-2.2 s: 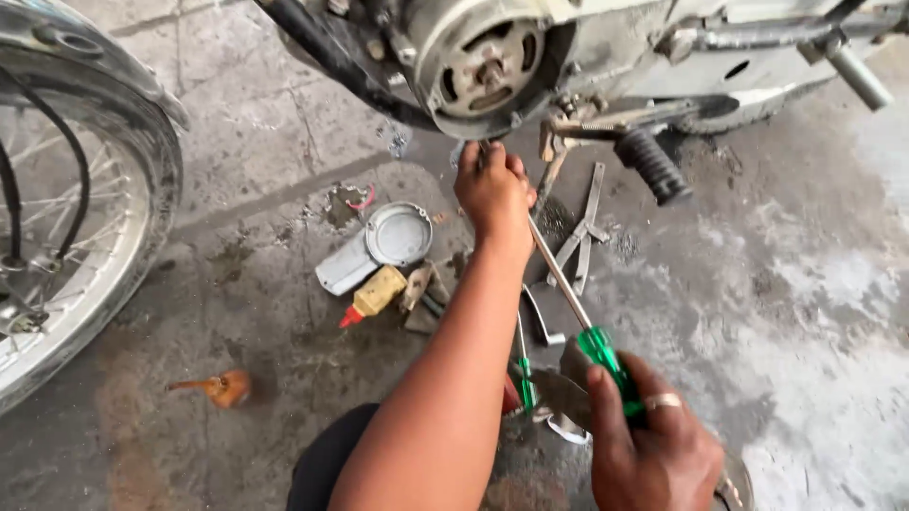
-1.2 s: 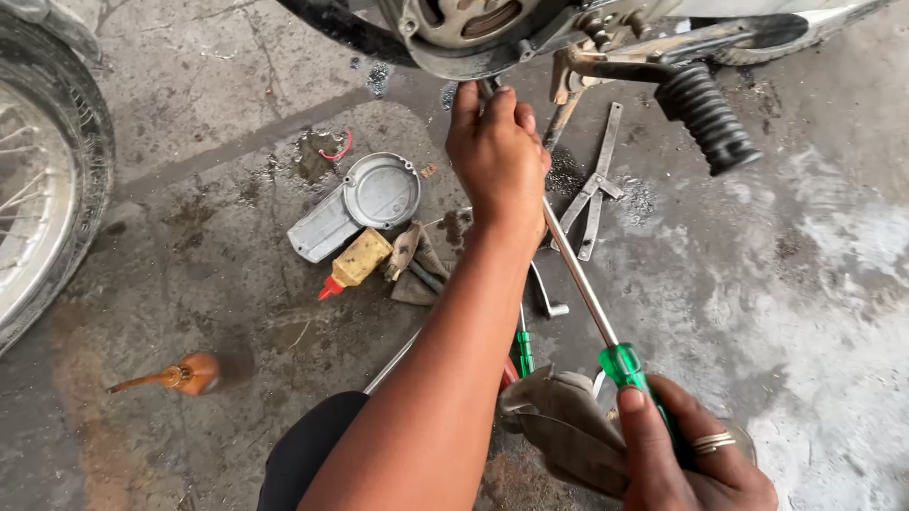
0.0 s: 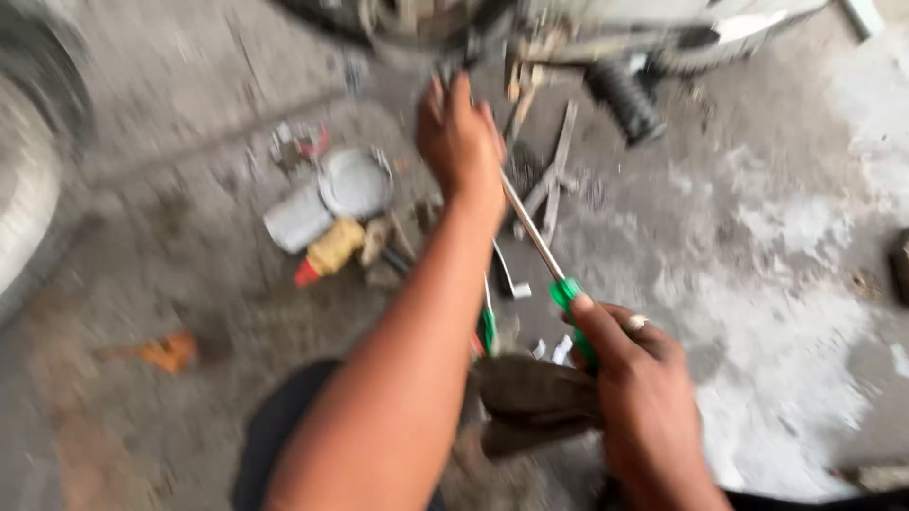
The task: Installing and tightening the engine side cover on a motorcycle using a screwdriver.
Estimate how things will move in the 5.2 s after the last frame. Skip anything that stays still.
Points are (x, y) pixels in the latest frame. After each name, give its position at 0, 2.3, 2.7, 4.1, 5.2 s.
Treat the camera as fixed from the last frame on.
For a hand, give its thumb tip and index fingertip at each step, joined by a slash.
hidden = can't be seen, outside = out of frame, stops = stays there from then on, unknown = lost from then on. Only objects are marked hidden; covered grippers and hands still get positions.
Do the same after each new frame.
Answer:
long green-handled screwdriver: (540, 246) hidden (668, 263) (576, 157) (587, 192)
dirty grey rag: (537, 402) (623, 332) (595, 324) stops
left hand: (462, 63)/(467, 68) (614, 306)/(606, 304) (582, 217)/(572, 205) outside (695, 218)/(692, 188)

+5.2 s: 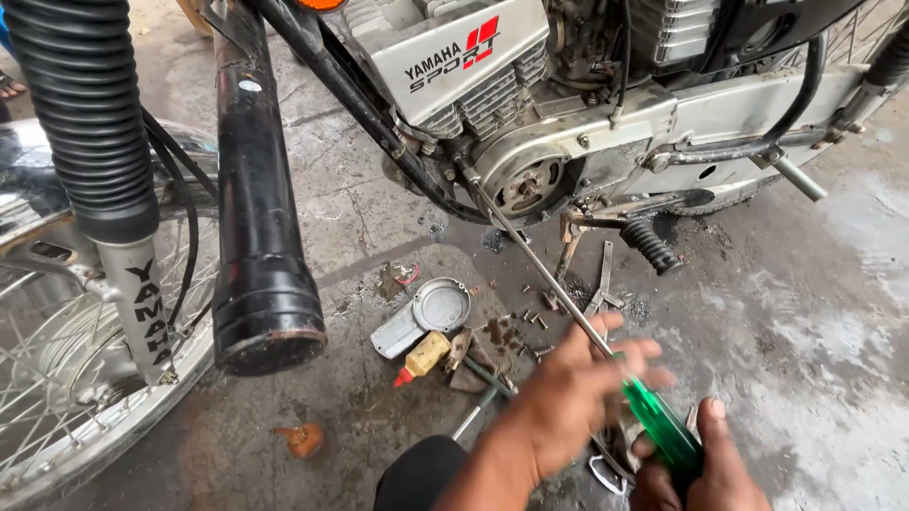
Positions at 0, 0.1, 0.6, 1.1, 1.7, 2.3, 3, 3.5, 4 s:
long green-handled screwdriver: (582, 324) (580, 310) (569, 315) (566, 315) (567, 329) (556, 302) (569, 311) (569, 303) (570, 285)
left hand: (626, 335)/(628, 322) (629, 356)/(621, 332) (639, 358)/(610, 338) (636, 347)/(607, 347) (625, 338)/(609, 353) (594, 325)/(601, 341) (691, 423)/(670, 402) (678, 410)/(660, 400) (626, 363)/(633, 345)
right hand: (659, 414)/(676, 404) (658, 425)/(682, 409) (671, 436)/(676, 427) (637, 408)/(645, 407) (633, 408)/(621, 405) (616, 397)/(632, 380) (660, 427)/(736, 335) (718, 397)/(712, 375) (627, 392)/(679, 334)

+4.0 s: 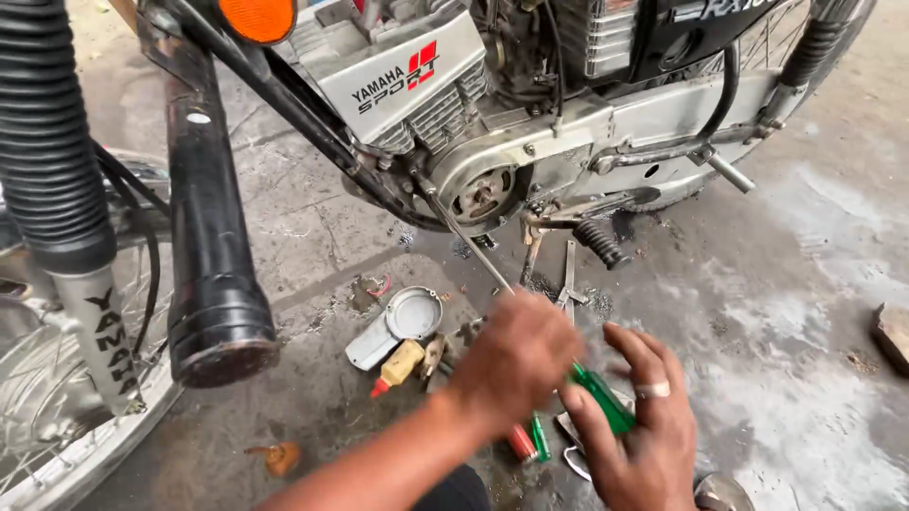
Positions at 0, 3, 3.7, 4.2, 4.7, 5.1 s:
long green-handled screwdriver: (507, 291) (651, 393) stops
dirty grey rag: (594, 423) (594, 423) (594, 423) (594, 423) (664, 349) (553, 297)
left hand: (570, 360)/(575, 343) (181, 256)/(214, 221) (171, 259)/(221, 221) (449, 280)/(447, 262) (592, 282)/(577, 302) (517, 251)/(564, 268)

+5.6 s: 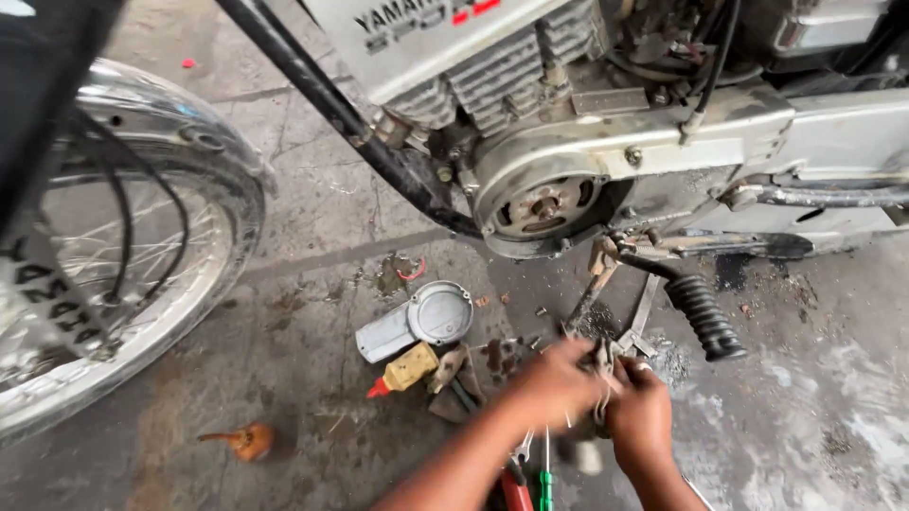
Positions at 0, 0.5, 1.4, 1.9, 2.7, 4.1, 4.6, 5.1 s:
dirty grey rag: (599, 390) hidden hidden hidden (594, 441) stops
silver Yamaha engine side cover: (419, 321) (411, 317) (529, 356) (725, 349) (605, 314) (584, 195) (580, 192) (576, 193)
left hand: (592, 368)/(571, 331) (469, 300)/(463, 304) (509, 377)/(495, 362) (686, 416)/(665, 395) (511, 346)/(480, 310) (519, 244)/(492, 217) stops
right hand: (611, 366)/(609, 358) (568, 468)/(564, 454) (568, 439)/(567, 436) (689, 373)/(618, 339) (688, 316)/(716, 290) (649, 203)/(693, 174) stops

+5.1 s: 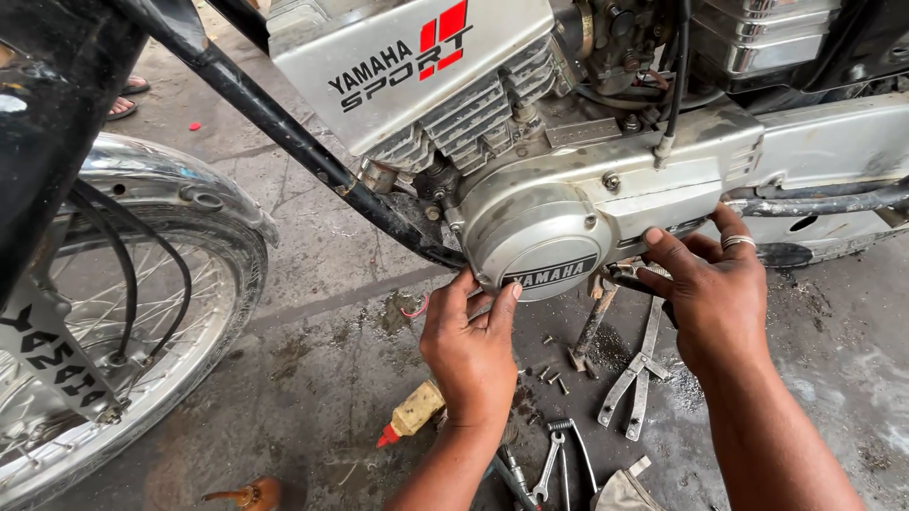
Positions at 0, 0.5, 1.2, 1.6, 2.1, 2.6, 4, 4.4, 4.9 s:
small metal screw: hidden hidden hidden hidden hidden (541, 354) (600, 226) stops
left hand: (515, 289)/(485, 265) (514, 290)/(487, 267) (538, 283)/(485, 272) (536, 281)/(478, 273) (537, 282)/(479, 274) (543, 279)/(480, 271) (540, 282)/(485, 275) stops
right hand: (654, 236)/(697, 202) (656, 236)/(702, 202) (650, 248)/(708, 222) (572, 391)/(576, 384) (560, 391)/(572, 389) (560, 360)/(557, 359) (599, 237)/(611, 233) (590, 225)/(610, 252) (586, 226)/(597, 245)

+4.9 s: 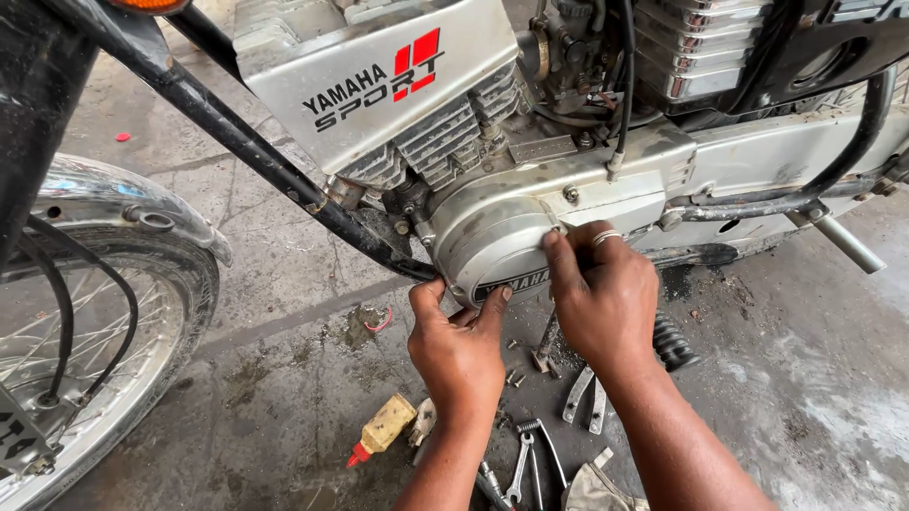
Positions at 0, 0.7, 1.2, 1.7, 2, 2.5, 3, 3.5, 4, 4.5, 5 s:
silver Yamaha engine side cover: (540, 240) (538, 239) (538, 235) (535, 236) (537, 241) (535, 241) (530, 241) (530, 235) (536, 235) (532, 229) (549, 223)
small metal screw: hidden hidden hidden hidden hidden hidden hidden hidden hidden (522, 335) (551, 262)
right hand: (550, 231)/(560, 249) (557, 224)/(565, 251) (556, 221)/(562, 254) (555, 222)/(561, 255) (558, 224)/(560, 249) (558, 228)/(561, 265) (521, 389)/(530, 386) (502, 386)/(515, 372) (527, 371)/(519, 365) (541, 338)/(537, 335) (578, 272)/(574, 262)

